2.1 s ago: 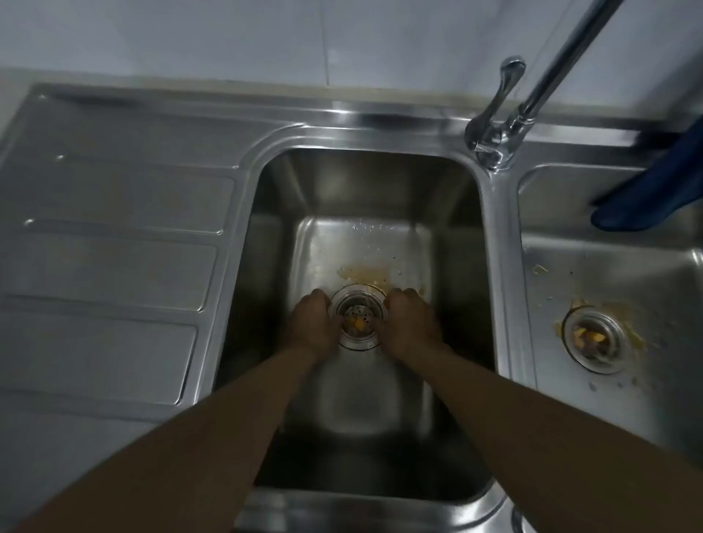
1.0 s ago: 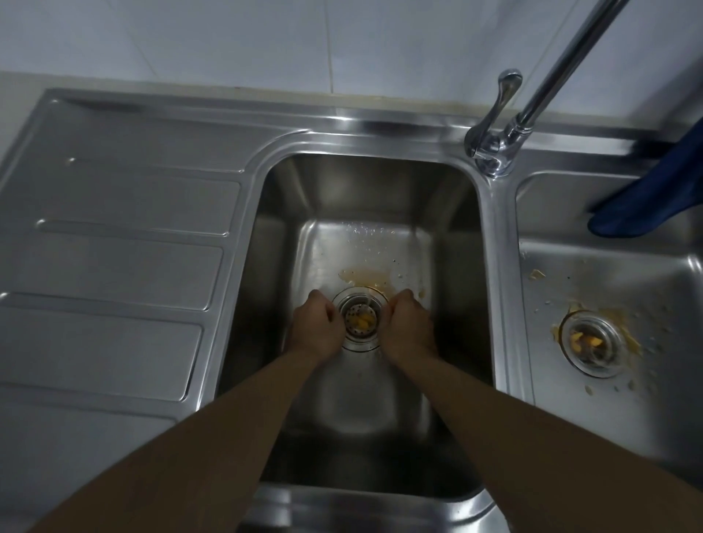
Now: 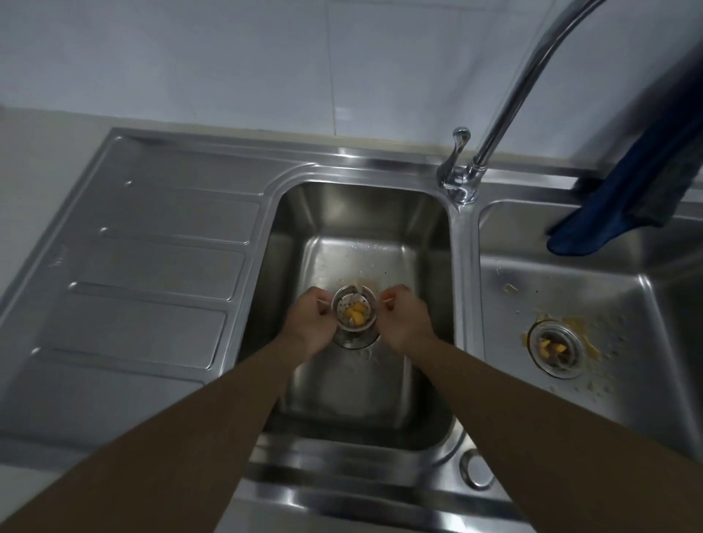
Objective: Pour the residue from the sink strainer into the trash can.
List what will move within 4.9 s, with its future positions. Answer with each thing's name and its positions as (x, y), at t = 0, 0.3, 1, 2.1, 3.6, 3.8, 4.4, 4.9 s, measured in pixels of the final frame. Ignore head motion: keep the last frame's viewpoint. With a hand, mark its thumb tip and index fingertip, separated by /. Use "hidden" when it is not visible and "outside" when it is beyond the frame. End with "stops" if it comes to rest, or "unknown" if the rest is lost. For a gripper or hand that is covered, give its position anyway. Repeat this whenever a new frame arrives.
round metal sink strainer basket: (355, 310) (370, 309) (507, 325) (521, 396) (514, 400) stops
round metal sink strainer basket: (555, 348) (555, 348) (555, 348) (555, 348) (565, 348) (575, 350) (586, 408) (581, 409)
left hand: (335, 315)/(335, 306) (342, 308)/(349, 311) (476, 311)/(473, 311) (511, 390)/(517, 386) (549, 337)/(542, 333) (554, 339)/(553, 337) (584, 389)/(583, 385) (611, 384)/(604, 365)
right hand: (380, 300)/(382, 298) (396, 298)/(390, 298) (544, 312)/(543, 321) (557, 391)/(552, 401) (592, 347)/(592, 348) (602, 347)/(605, 351) (615, 407)/(612, 399) (649, 395)/(646, 376)

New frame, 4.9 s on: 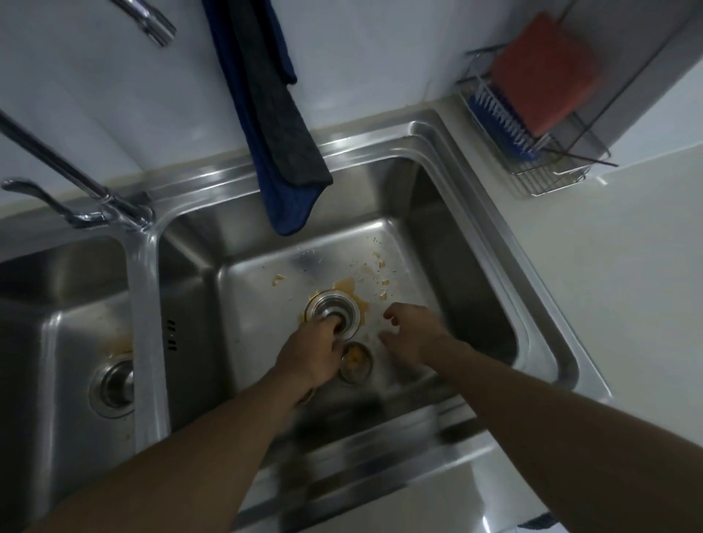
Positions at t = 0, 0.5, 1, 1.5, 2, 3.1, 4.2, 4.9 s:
round metal sink strainer basket: (304, 396) (304, 396) (304, 396) (304, 396) (304, 396) (297, 367) (367, 337) (490, 514)
thin red stick: (580, 157) (580, 157) (580, 157) (575, 137) (565, 169) (348, 320) (396, 291) outside
left hand: (343, 337)/(344, 320) (472, 220)/(450, 194) (514, 203)/(489, 168) (511, 204)/(489, 170) (458, 231)/(461, 206) (281, 360)/(279, 374) (335, 296)/(322, 338) (445, 467)/(423, 450)
right hand: (379, 331)/(384, 312) (542, 151)/(541, 146) (577, 148)/(579, 154) (594, 147)/(597, 152) (577, 196)/(567, 180) (349, 331)/(352, 333) (397, 326)/(395, 357) outside

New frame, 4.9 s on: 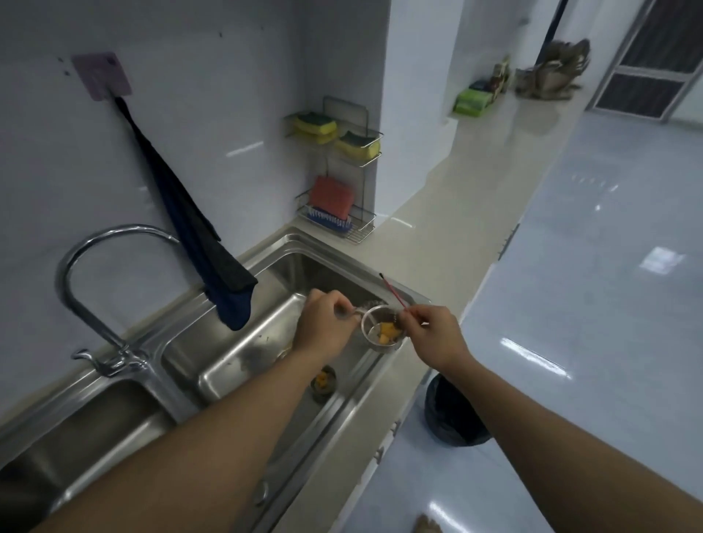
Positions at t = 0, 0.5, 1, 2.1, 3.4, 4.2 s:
round metal sink strainer basket: (382, 327) (471, 316) (519, 330) (492, 379) (487, 382) (491, 386)
thin red stick: (397, 295) (480, 291) (519, 319) (494, 392) (495, 390) (491, 400)
left hand: (360, 316)/(350, 313) (452, 302)/(452, 313) (493, 321)/(497, 332) (475, 380)/(477, 388) (472, 382)/(470, 388) (474, 387)/(473, 394)
right hand: (401, 311)/(398, 326) (485, 307)/(477, 313) (522, 331)/(520, 343) (502, 396)/(495, 400) (502, 394)/(496, 396) (494, 402)/(488, 403)

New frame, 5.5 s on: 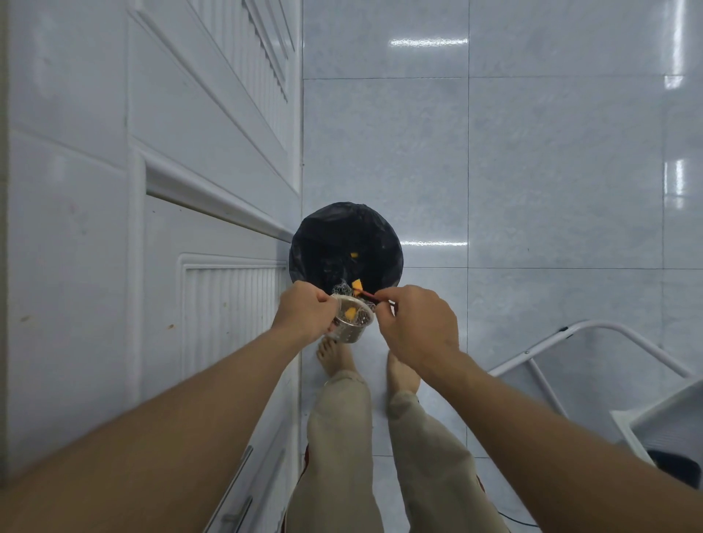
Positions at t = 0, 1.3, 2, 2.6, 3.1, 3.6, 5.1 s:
round metal sink strainer basket: (349, 318) (347, 317) (352, 320) (352, 319) (350, 295) (336, 230) outside
thin red stick: (370, 297) (364, 310) (371, 308) (367, 305) (393, 261) (373, 158) outside
left hand: (332, 302)/(336, 314) (332, 302)/(335, 314) (335, 305)/(339, 316) (333, 305)/(339, 319) (328, 283)/(329, 289) (296, 226)/(291, 223) outside
right hand: (379, 296)/(374, 297) (371, 308)/(366, 313) (378, 302)/(376, 304) (381, 302)/(377, 305) (407, 284)/(401, 290) (371, 212)/(375, 228) outside

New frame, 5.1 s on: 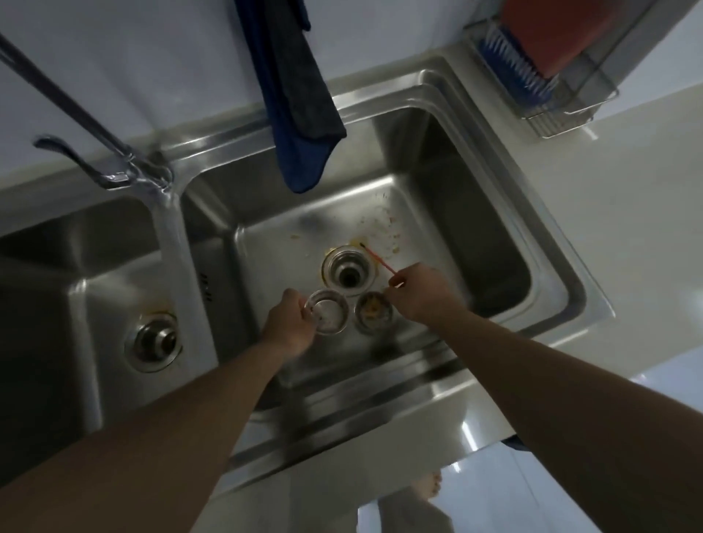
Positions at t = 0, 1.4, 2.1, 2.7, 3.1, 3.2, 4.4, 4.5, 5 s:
round metal sink strainer basket: (373, 312) (522, 280) outside (677, 459) (585, 436) (577, 433) (559, 437) stops
thin red stick: (380, 260) (557, 239) outside outside (607, 454) (586, 451) (563, 447) stops
left hand: (309, 313)/(303, 311) (494, 263)/(498, 277) outside (655, 425)/(647, 440) (577, 410)/(567, 420) (568, 408)/(560, 419) (553, 416)/(550, 427) (553, 418)/(551, 429) (549, 419)/(556, 433)
right hand: (387, 289)/(390, 286) (549, 275)/(537, 287) outside outside/(683, 487) (619, 461)/(617, 486) (602, 462)/(604, 480) (573, 448)/(561, 449) (571, 449)/(559, 447) (574, 448)/(566, 458)

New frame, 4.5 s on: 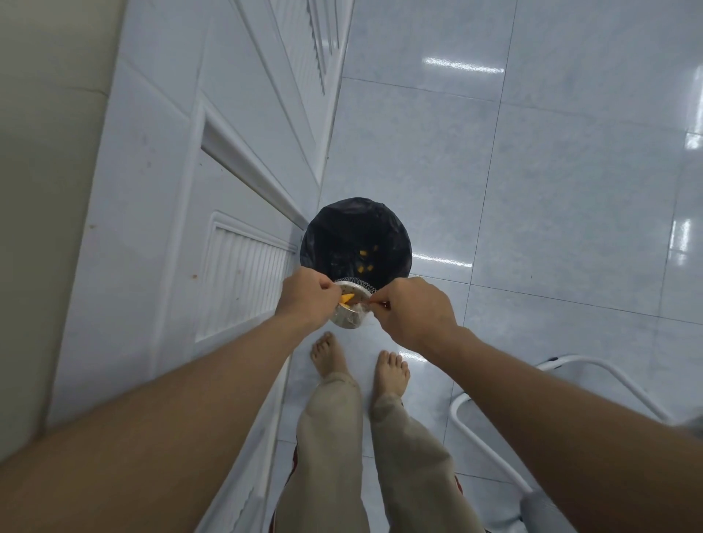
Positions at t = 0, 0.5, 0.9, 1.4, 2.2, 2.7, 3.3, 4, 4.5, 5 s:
round metal sink strainer basket: (350, 304) (351, 306) (351, 307) (351, 303) (352, 308) (350, 313) (350, 312) (354, 287) (335, 203) hidden
thin red stick: (367, 302) (366, 299) (370, 290) (364, 300) (365, 312) (370, 293) (366, 301) (386, 259) (383, 123) hidden
left hand: (333, 287)/(340, 300) (333, 290)/(339, 305) (333, 289)/(339, 304) (334, 286)/(341, 302) (333, 289)/(338, 302) (334, 294)/(337, 307) (338, 293)/(336, 304) (329, 275)/(332, 280) (283, 201)/(282, 206) unknown
right hand: (369, 296)/(367, 301) (368, 295)/(376, 306) (378, 287)/(378, 301) (369, 296)/(372, 302) (370, 305)/(372, 309) (381, 291)/(379, 298) (374, 298)/(371, 300) (395, 280)/(399, 282) (375, 179)/(377, 190) unknown

